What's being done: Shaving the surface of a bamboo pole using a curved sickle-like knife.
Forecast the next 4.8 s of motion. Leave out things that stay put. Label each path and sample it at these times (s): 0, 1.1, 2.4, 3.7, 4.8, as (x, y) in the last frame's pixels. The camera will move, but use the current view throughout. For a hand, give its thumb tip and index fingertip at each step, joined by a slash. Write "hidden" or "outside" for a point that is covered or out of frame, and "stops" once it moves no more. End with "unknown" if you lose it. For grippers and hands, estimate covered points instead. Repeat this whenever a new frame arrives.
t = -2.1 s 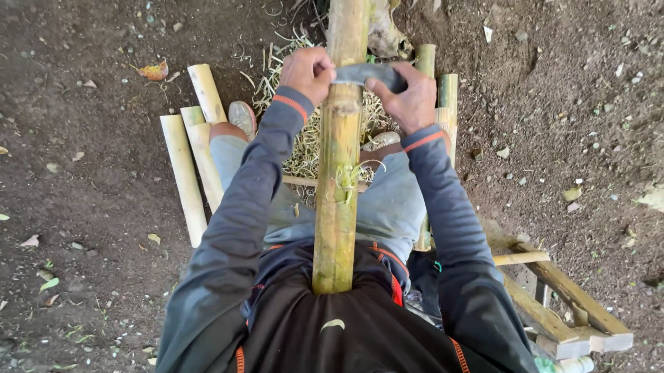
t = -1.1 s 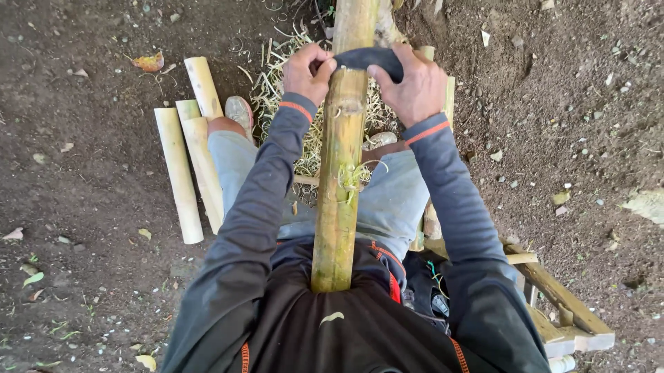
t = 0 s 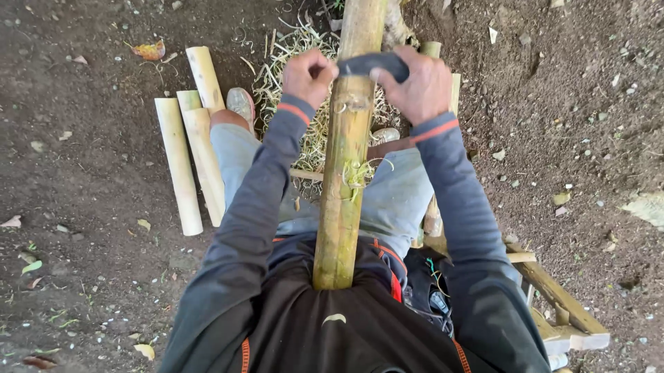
curved sickle-like knife: (376, 63) (373, 93) (373, 77) (364, 87) (365, 101)
left hand: (333, 74)/(328, 80) (315, 67)/(312, 88) (311, 53)/(302, 76) (303, 70)/(299, 93) (302, 77)/(300, 93)
right hand: (373, 76)/(388, 65) (406, 119)/(409, 99) (402, 109)/(407, 94) (396, 118)/(401, 102) (392, 134)/(401, 116)

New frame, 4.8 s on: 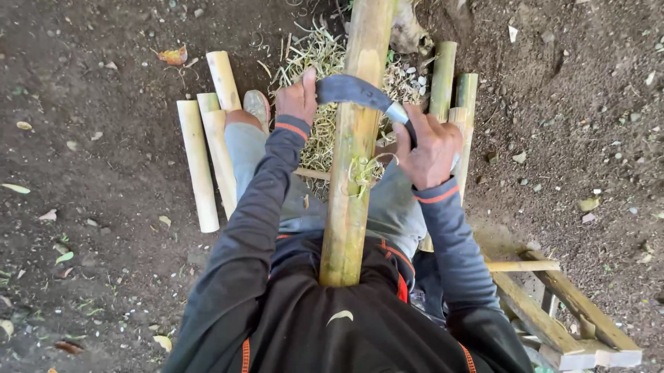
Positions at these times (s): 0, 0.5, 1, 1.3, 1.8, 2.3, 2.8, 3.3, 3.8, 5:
curved sickle-like knife: (371, 95) (373, 96) (375, 100) (375, 96) (362, 128) (371, 93) (369, 104) (365, 128) (370, 121) (362, 162)
left hand: (311, 74)/(310, 90) (313, 64)/(308, 88) (315, 66)/(310, 82) (313, 85)/(310, 98) (301, 113)/(301, 135) (311, 81)/(312, 100) (310, 85)/(308, 106) (306, 107)/(305, 127) (309, 111)/(309, 129) (325, 129)/(326, 131)
right hand: (398, 127)/(406, 109) (400, 121)/(409, 102) (403, 127)/(410, 108) (405, 119)/(409, 105) (392, 162)/(398, 144) (398, 119)/(406, 105) (394, 127)/(401, 110) (394, 156)/(400, 136) (395, 154)/(401, 136) (378, 151)/(389, 154)

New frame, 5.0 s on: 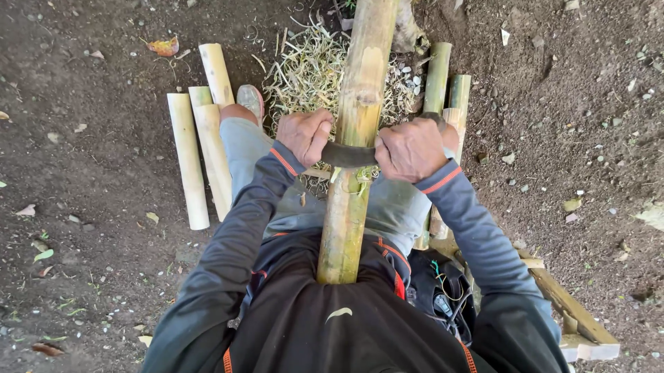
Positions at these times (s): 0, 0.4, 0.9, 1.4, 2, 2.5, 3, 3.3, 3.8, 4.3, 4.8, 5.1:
curved sickle-like knife: (363, 156) (370, 115) (367, 115) (367, 119) (367, 124) (363, 132) (365, 143) (364, 112) (364, 132) (362, 128) (367, 149) (374, 91)
left hand: (327, 123)/(327, 125) (328, 84)/(330, 85) (322, 78)/(329, 78) (323, 86)/(327, 85) (325, 91)/(326, 94) (320, 100)/(321, 103) (321, 112)/(322, 118) (320, 80)/(321, 81) (324, 102)/(326, 105) (318, 97)/(321, 104) (326, 116)/(325, 121) (334, 52)/(332, 60)
right hand: (380, 146)/(391, 150) (386, 99)/(398, 105) (385, 97)/(396, 102) (382, 104)/(396, 108) (384, 113)/(394, 115) (381, 116)/(391, 117) (384, 120)/(395, 122) (380, 97)/(390, 99) (380, 115)/(394, 118) (376, 106)/(390, 109) (385, 130)/(397, 132) (393, 75)/(404, 79)

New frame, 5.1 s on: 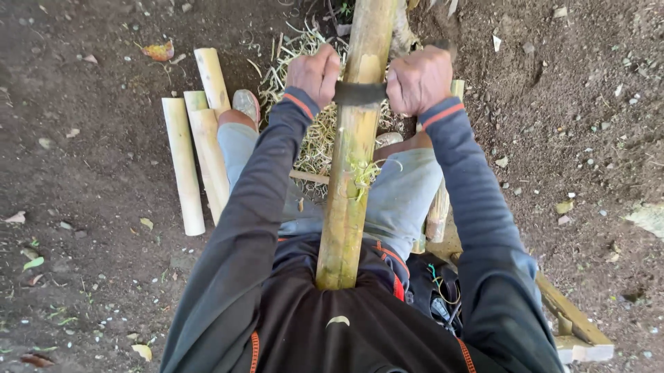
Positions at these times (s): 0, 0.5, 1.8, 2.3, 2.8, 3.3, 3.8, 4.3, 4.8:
curved sickle-like knife: (372, 93) (371, 137) (424, 140) (434, 133) (475, 122) (378, 156) (375, 170) (378, 156) (380, 123)
long bamboo pole: (354, 144) (354, 144) (359, 164) (365, 154) stops
clump of curly bamboo shavings: (364, 174) (364, 174) (364, 174) (381, 181) (388, 200) (398, 225) hidden hidden hidden
left hand: (333, 54)/(330, 62) (299, 130)/(287, 106) (361, 185)/(353, 162) (379, 183)/(381, 174) (387, 181)/(402, 161) (371, 151)/(369, 144) (344, 138)/(347, 117) (341, 117)/(346, 103) (345, 92)/(348, 82)
right hand: (391, 78)/(402, 82) (397, 137)/(395, 147) (429, 172)/(401, 181) (444, 178)/(417, 147) (483, 165)/(444, 138) (396, 147)/(406, 151) (394, 161)/(400, 160) (396, 142)/(404, 141) (395, 122)/(405, 123)

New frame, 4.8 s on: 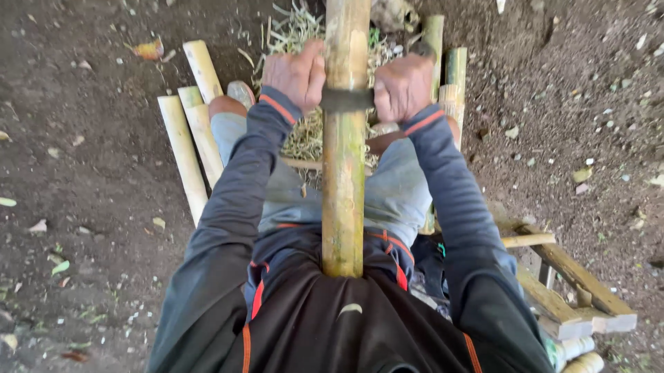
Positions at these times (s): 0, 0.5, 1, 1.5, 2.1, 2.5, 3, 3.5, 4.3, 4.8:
curved sickle-like knife: (360, 99) (359, 77) (364, 100) (362, 80) (377, 49) (376, 19) (373, 20) (374, 53) (376, 59) (373, 21)
left hand: (319, 70)/(322, 59) (320, 36)/(319, 31) (326, 61)/(323, 58) (328, 32)/(324, 30) (325, 36)/(321, 35) outside/(326, 4) outside/(318, 9) (327, 28)/(324, 55) (331, 29)/(325, 55) outside/(323, 23)
right hand: (376, 96)/(387, 97) (378, 63)/(385, 65) (380, 90)/(391, 94) (380, 63)/(389, 67) (396, 59)/(389, 79) (376, 35)/(389, 6) (372, 34)/(388, 3) (370, 63)/(392, 41) (374, 74)/(400, 56) (372, 33)/(389, 11)

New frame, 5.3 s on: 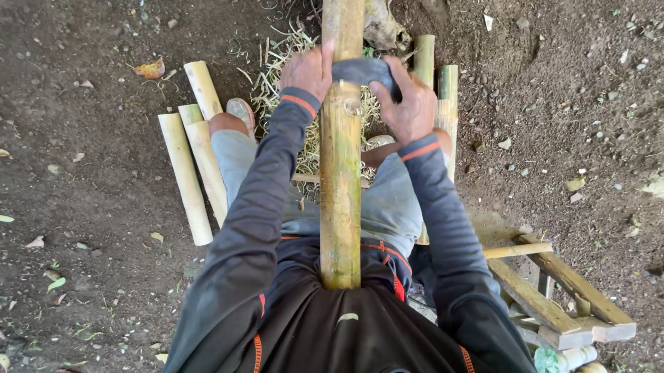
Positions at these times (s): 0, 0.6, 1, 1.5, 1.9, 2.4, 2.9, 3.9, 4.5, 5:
curved sickle-like knife: (370, 70) (368, 40) (367, 75) (367, 54) (367, 51) (368, 63) (366, 67) (364, 57) (364, 91) (362, 90)
left hand: (330, 43)/(325, 68) (325, 19)/(322, 44) (327, 52)/(321, 75) (326, 30)/(324, 57) (324, 24)/(321, 50) (327, 46)/(325, 74) (326, 49)/(323, 80) (323, 39)/(319, 64) (326, 64)/(322, 85) (325, 70)/(320, 94)
right hand: (372, 87)/(387, 58) (369, 55)/(381, 28) (368, 90)/(383, 64) (367, 66)/(381, 41) (367, 63)/(382, 37) (368, 75)/(382, 51) (364, 79)/(376, 55) (363, 73)/(375, 48) (365, 102)/(375, 80) (362, 105)/(374, 82)

